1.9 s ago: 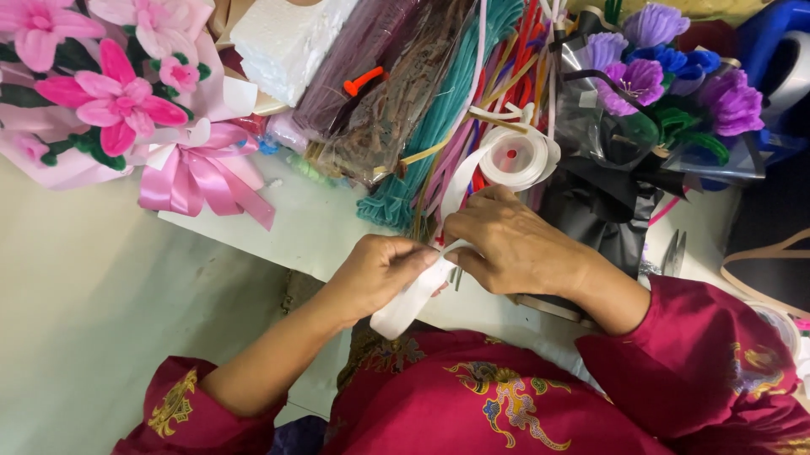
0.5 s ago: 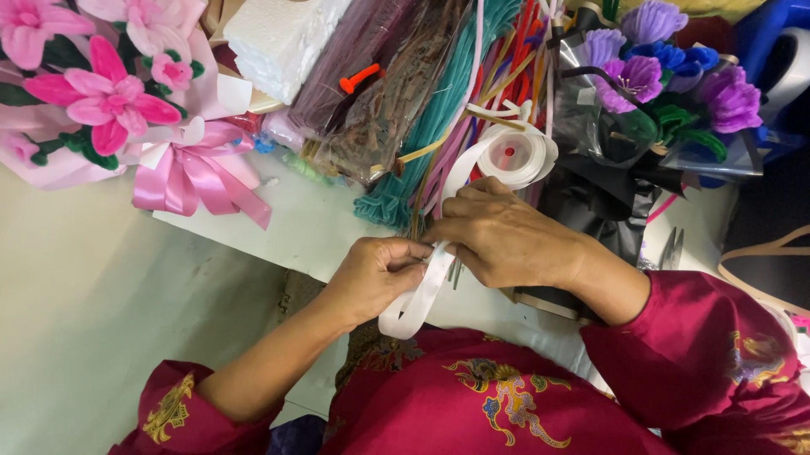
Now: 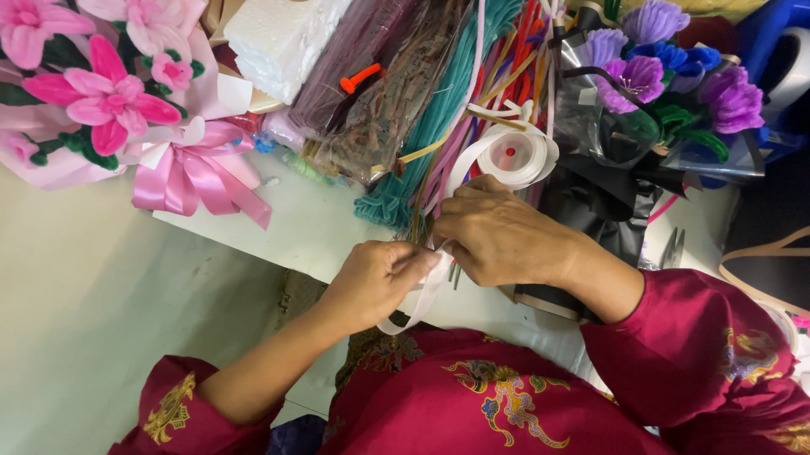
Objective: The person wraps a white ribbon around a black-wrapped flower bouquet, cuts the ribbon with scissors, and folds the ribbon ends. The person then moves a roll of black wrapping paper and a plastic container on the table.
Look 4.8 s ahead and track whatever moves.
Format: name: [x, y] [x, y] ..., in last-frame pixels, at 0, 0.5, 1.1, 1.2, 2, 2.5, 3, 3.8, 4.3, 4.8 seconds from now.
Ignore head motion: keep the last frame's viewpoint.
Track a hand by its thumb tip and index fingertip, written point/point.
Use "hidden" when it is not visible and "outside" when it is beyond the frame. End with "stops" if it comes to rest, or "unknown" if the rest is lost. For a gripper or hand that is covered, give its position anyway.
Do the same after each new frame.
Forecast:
white satin ribbon: [433, 276] [439, 252] [445, 245] [445, 245] [457, 229] [473, 244] [492, 226] [509, 232] [502, 224] [505, 225]
left hand: [426, 257]/[438, 260] [434, 268]/[427, 260] [434, 260]/[432, 259] [435, 261]/[436, 261] [416, 249]/[414, 244] [443, 253]/[445, 246] [472, 256]/[474, 265] [496, 258]/[496, 269] [487, 253]/[488, 263] [490, 251]/[490, 257]
right hand: [447, 248]/[448, 251] [447, 243]/[451, 247] [451, 237]/[448, 242] [450, 237]/[449, 243] [498, 258]/[473, 208] [578, 351]/[567, 298] [765, 381]/[764, 359] [665, 345]/[680, 344] outside outside

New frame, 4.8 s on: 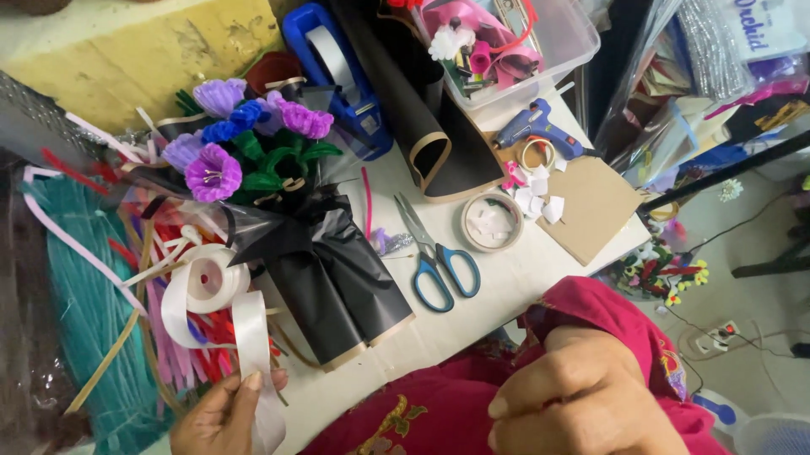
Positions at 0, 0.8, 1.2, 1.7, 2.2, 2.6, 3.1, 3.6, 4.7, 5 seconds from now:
white satin ribbon: [252, 339] [255, 338] [248, 341] [190, 374] [174, 377] [172, 373] [165, 372] [180, 371] [208, 345] [203, 346]
small bag of pins: [391, 243] [391, 243] [391, 243] [391, 243] [391, 243] [391, 243] [373, 207] [363, 208] [377, 203] [377, 203]
left hand: [256, 374]/[267, 372] [258, 371]/[274, 370] [252, 376]/[270, 373] [194, 420]/[217, 406] [177, 433]/[188, 423] [180, 427]/[200, 416] [175, 427]/[196, 417] [190, 418]/[211, 406] [220, 389]/[247, 388] [217, 386]/[244, 388]
right hand: [540, 452]/outside [412, 258]/[412, 253] [407, 253]/[410, 246] [409, 248]/[409, 236] [416, 231]/[419, 227] [397, 229]/[372, 206] [403, 201]/[392, 190] [400, 221]/[377, 203] [553, 105]/[541, 83] [482, 76]/[482, 74]

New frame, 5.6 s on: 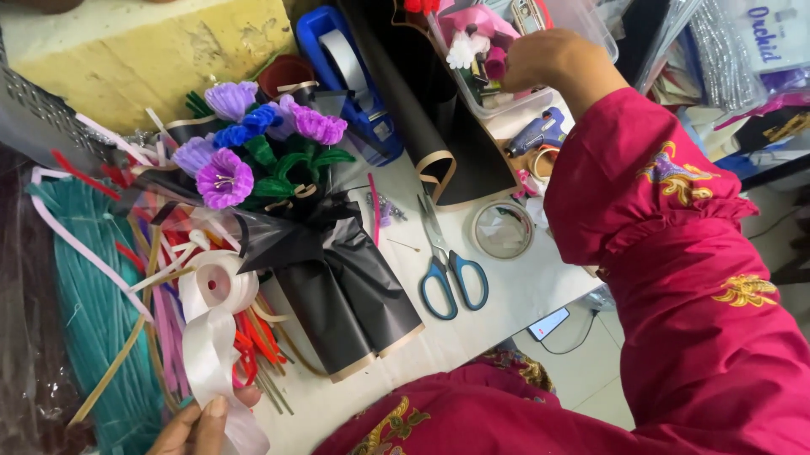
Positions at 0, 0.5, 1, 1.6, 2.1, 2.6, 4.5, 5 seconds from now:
white satin ribbon: [209, 356] [213, 356] [214, 355] [219, 354] [217, 357] [213, 363] hidden [207, 333]
roll of black wrapping paper: [420, 111] [420, 111] [420, 111] [420, 111] [424, 98] [427, 72] [424, 107] [424, 107]
right hand: [513, 86]/[530, 87] [495, 94]/[523, 86] [501, 76]/[514, 78] [522, 229]/[514, 217] [431, 211]/[443, 189] [444, 147]/[458, 120] outside [514, 3]/[514, 3]

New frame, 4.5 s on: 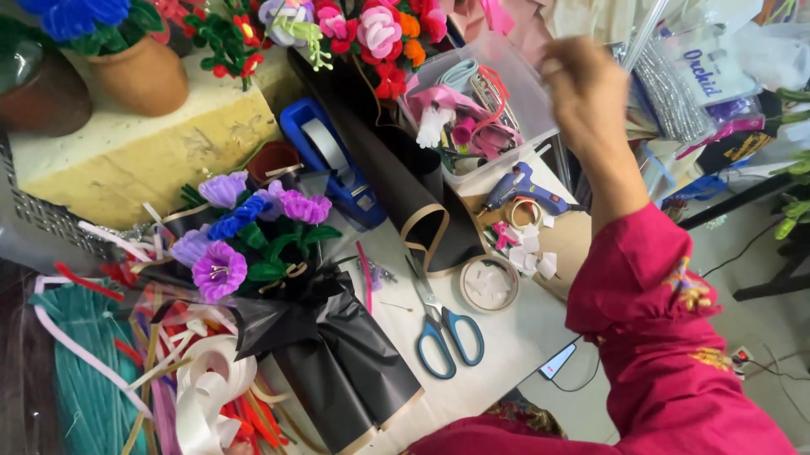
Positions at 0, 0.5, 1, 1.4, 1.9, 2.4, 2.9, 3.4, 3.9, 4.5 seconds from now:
white satin ribbon: hidden [204, 424] [249, 401] [256, 406] [196, 437] [219, 403] [226, 382] stops
black-wrapped flower bouquet: [291, 303] [291, 303] [299, 304] [274, 316] [187, 243] [191, 196] [187, 208] stops
roll of black wrapping paper: [392, 171] [392, 171] [392, 171] [392, 171] [392, 171] [392, 171] [392, 171] [390, 159] [372, 157] [401, 139]
right hand: [554, 66]/[545, 53] [464, 98]/[464, 98] [364, 342]/[386, 339] [341, 398]/[345, 321] [289, 319]/[291, 217] [269, 236]/[269, 185] [336, 313]/[342, 255] [418, 229]/[461, 188] [387, 257]/[407, 237] [446, 219]/[450, 227]

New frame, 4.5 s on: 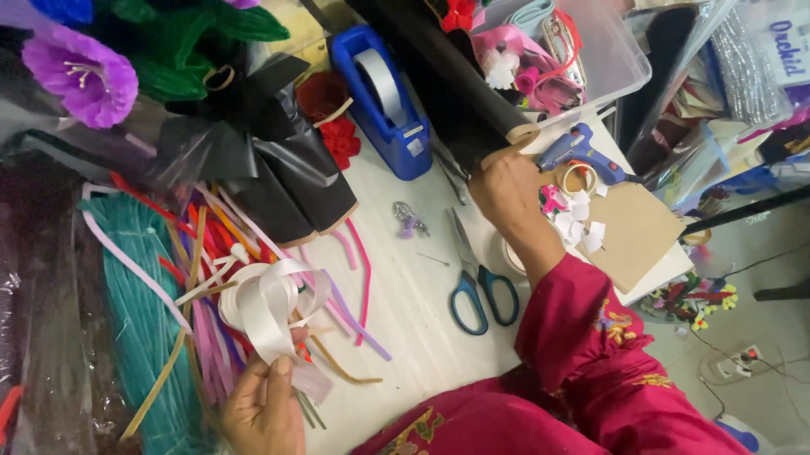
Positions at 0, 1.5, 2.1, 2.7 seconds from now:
roll of black wrapping paper: [458, 82] [459, 125] stops
left hand: [286, 361]/[292, 341] [295, 368]/[302, 348] [291, 379]/[296, 359] [291, 373]/[301, 354]
right hand: [491, 177]/[495, 185] [439, 265]/[428, 260] [446, 268]/[446, 264] [433, 255]/[433, 251]

